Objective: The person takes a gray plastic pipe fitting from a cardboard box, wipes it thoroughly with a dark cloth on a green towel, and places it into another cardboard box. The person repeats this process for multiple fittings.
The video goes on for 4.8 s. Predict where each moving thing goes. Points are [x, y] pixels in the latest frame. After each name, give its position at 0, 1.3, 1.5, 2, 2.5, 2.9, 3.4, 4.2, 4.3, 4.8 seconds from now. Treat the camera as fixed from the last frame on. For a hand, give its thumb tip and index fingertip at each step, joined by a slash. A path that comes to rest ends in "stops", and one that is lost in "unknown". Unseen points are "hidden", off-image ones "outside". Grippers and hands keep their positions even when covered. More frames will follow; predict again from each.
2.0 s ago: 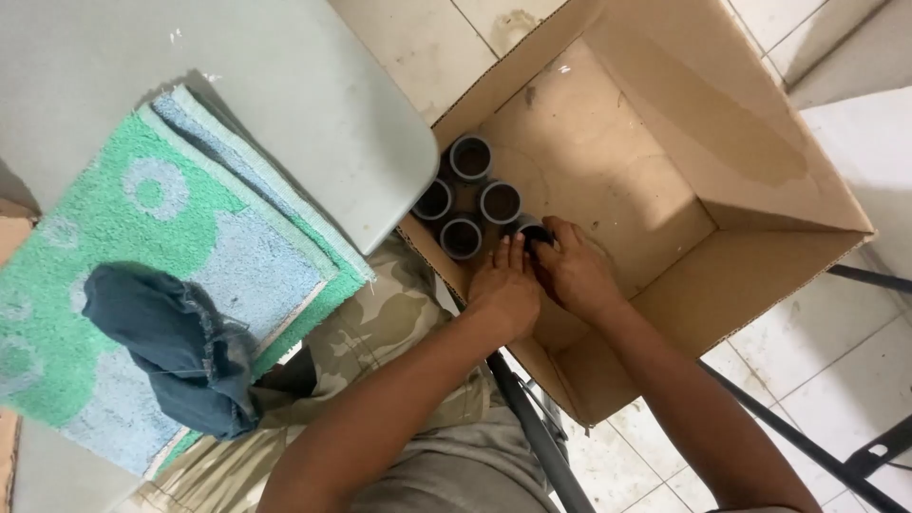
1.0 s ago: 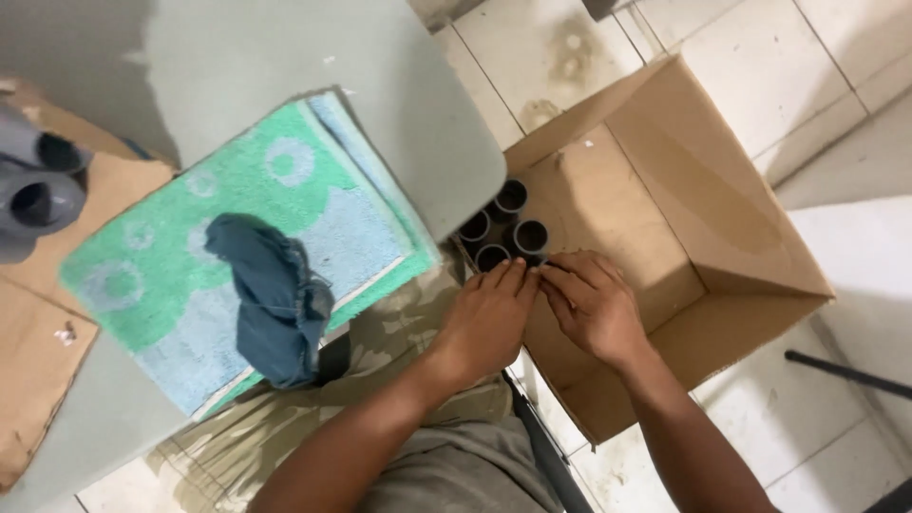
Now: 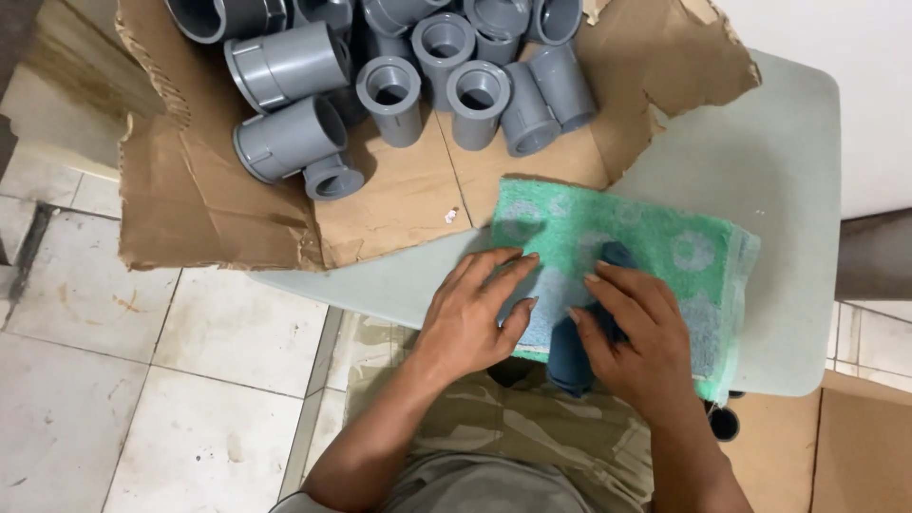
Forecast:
gray plastic pipe fitting: [477, 103] [473, 103] [483, 115] [568, 226] [601, 286] [613, 280] [611, 278] stops
dark blue cloth: [587, 325] [587, 325] [587, 325] [587, 325] [587, 325] [677, 322] [649, 326] [648, 294] [644, 297] [627, 314]
left hand: [529, 300]/[538, 260] [470, 122]/[468, 105] [479, 131]/[475, 107] [557, 256]/[554, 212] [597, 311]/[603, 266] [598, 309]/[608, 286] [606, 310]/[605, 296] [607, 308]/[606, 294] [604, 305]/[603, 293] [610, 309]/[615, 298]
right hand: [574, 306]/[587, 281] [488, 140]/[488, 99] [499, 161]/[499, 110] [577, 275]/[584, 222] [587, 333]/[655, 267] [689, 321]/[710, 305] [696, 319]/[657, 302] [631, 297]/[649, 266] [637, 294]/[646, 261] [619, 312]/[634, 288]

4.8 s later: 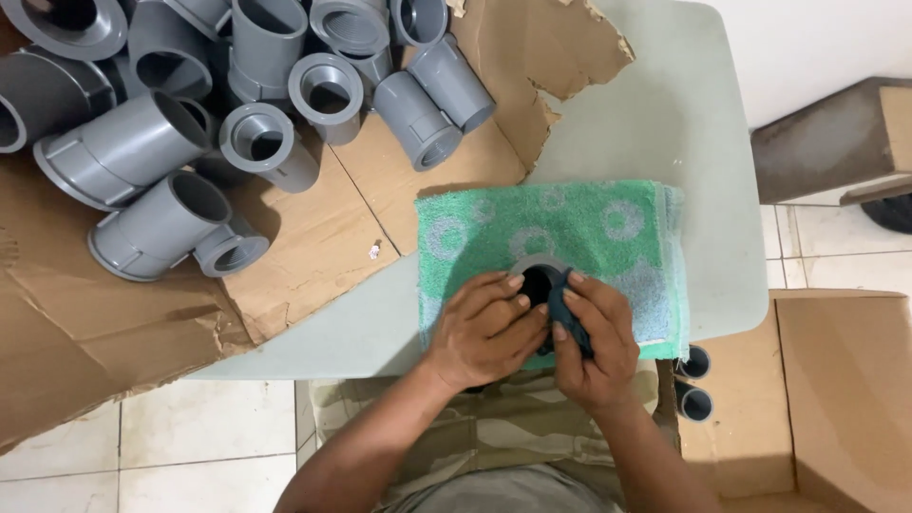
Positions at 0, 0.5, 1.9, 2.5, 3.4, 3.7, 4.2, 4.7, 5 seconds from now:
left hand: [548, 325]/[549, 313] [534, 318]/[538, 313] [530, 312]/[536, 313] [543, 331]/[550, 321] [541, 324]/[549, 320] [535, 325]/[538, 324] [549, 319]/[544, 321] [523, 318]/[530, 320] [538, 326]/[537, 329]

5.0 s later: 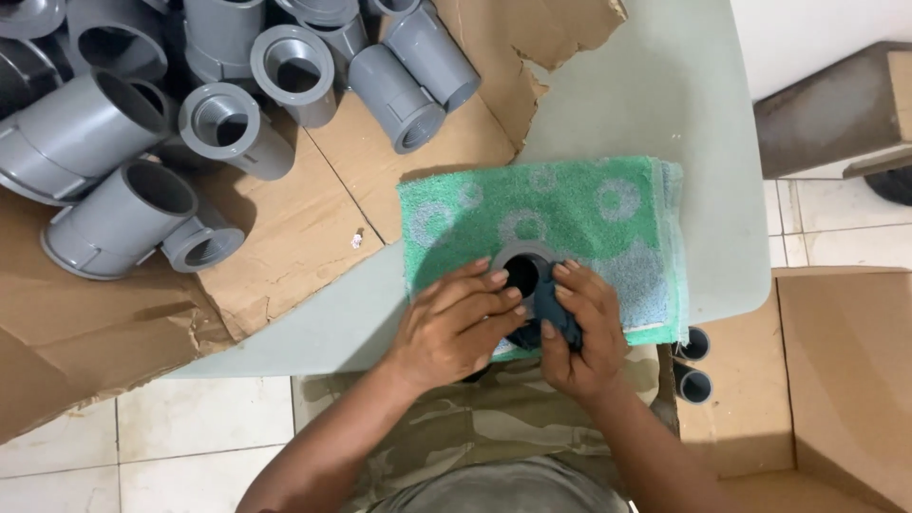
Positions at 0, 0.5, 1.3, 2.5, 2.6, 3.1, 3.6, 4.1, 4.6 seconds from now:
gray plastic pipe fitting: [523, 276] [527, 273] [526, 277] [524, 280] [523, 280] [519, 278] [453, 298] [516, 275] [536, 265]
dark blue cloth: [550, 309] [549, 308] [552, 311] [546, 315] [546, 315] [541, 314] [504, 313] [543, 299] [525, 300]
left hand: [527, 316]/[526, 319] [531, 318]/[528, 314] [514, 312]/[519, 305] [515, 309]/[511, 311] [512, 315]/[510, 313] [525, 314]/[524, 318] [478, 334]/[471, 292] [503, 320]/[487, 263] [506, 309]/[505, 265]
right hand: [549, 320]/[559, 290] [550, 319]/[558, 288] [554, 316]/[559, 286] [548, 319]/[555, 288] [547, 319]/[555, 289] [530, 326]/[544, 296] [493, 320]/[507, 297] [531, 299]/[551, 278] [509, 314]/[520, 289]

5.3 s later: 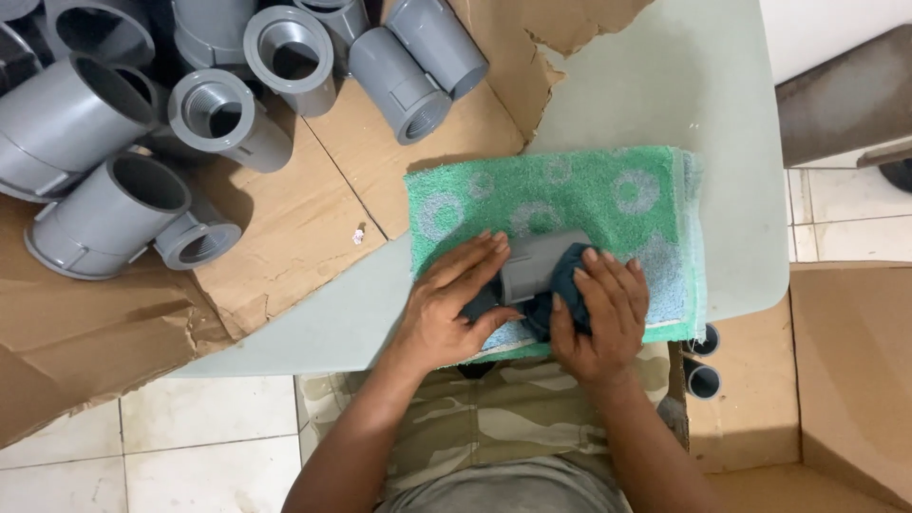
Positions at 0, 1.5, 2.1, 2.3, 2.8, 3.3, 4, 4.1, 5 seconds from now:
gray plastic pipe fitting: [544, 265] [537, 260] [542, 264] [541, 266] [543, 271] [540, 277] [539, 278] [536, 280] [530, 284]
dark blue cloth: [567, 289] [520, 296] [541, 315] [572, 302] [560, 295] [531, 299] [553, 299] [550, 302] [542, 307]
left hand: [522, 306]/[511, 252] [508, 304]/[510, 250] [504, 296]/[514, 244] [495, 289]/[522, 267] [516, 310]/[510, 258] [504, 317]/[503, 258] [501, 309]/[515, 267] [501, 310]/[515, 268] [511, 319]/[516, 288]
right hand: [557, 293]/[574, 272] [510, 312]/[503, 280] [538, 326]/[526, 304] [575, 299]/[584, 273] [553, 299]/[561, 266] [522, 332]/[513, 304] [549, 316]/[540, 295] [542, 313]/[536, 290] [540, 297]/[538, 269]

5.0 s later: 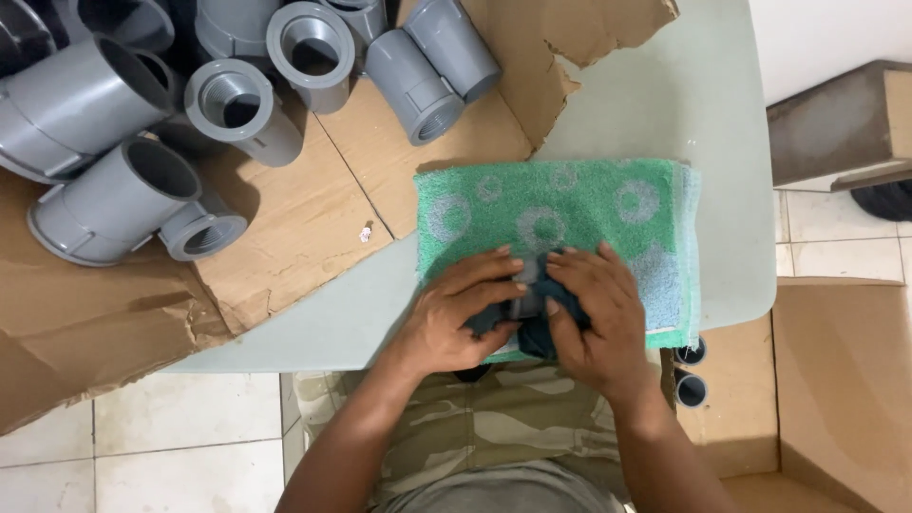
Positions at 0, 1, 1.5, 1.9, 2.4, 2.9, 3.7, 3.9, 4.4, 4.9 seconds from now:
gray plastic pipe fitting: [539, 285] [553, 285] [540, 290] [552, 289] [550, 291] [558, 293] [562, 280] [536, 287] [556, 282] [539, 291]
dark blue cloth: [550, 308] [538, 297] [552, 297] [577, 304] [566, 308] [584, 311] [533, 292] [522, 281] [539, 308] [547, 295]
left hand: [519, 319]/[526, 288] [518, 319]/[519, 269] [520, 320]/[517, 276] [540, 331]/[530, 283] [540, 317]/[534, 279] [534, 324]/[535, 284] [510, 323]/[516, 272] [515, 324]/[504, 262] [512, 324]/[509, 263] [521, 329]/[509, 266]
right hand: [548, 298]/[546, 271] [528, 323]/[520, 287] [543, 266]/[551, 236] [576, 286]/[591, 259] [561, 291]/[570, 264] [589, 290]/[595, 262] [539, 333]/[525, 295] [517, 303]/[512, 268] [542, 352]/[521, 326] [545, 303]/[541, 276]

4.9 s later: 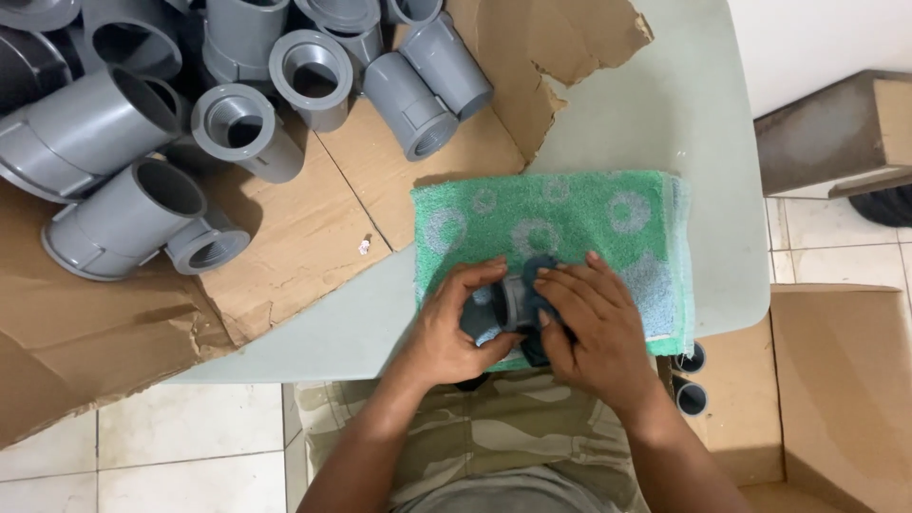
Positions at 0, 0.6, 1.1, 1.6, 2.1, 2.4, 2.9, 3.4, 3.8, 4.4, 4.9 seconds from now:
gray plastic pipe fitting: [530, 298] [542, 297] [540, 303] [552, 294] [546, 296] [550, 290] [553, 289] [547, 302] [542, 302] [543, 298] [540, 307]
dark blue cloth: [539, 301] [564, 313] [561, 317] [531, 308] [555, 313] [535, 307] [527, 304] [568, 328] [547, 312] [536, 312] [563, 321]
left hand: [514, 335]/[501, 273] [522, 325]/[518, 299] [521, 338]/[527, 326] [519, 342]/[508, 289] [510, 332]/[517, 320] [508, 328]/[509, 292] [510, 333]/[508, 284] [515, 339]/[520, 307] [521, 337]/[516, 291] [516, 343]/[507, 294] [523, 355]/[516, 316]
right hand: [536, 309]/[532, 283] [562, 321]/[567, 290] [565, 312]/[564, 281] [534, 343]/[516, 318] [562, 329]/[552, 304] [538, 339]/[526, 313] [530, 340]/[507, 313] [584, 324]/[583, 291] [550, 332]/[540, 303] [538, 332]/[528, 317] [574, 316]/[567, 294]

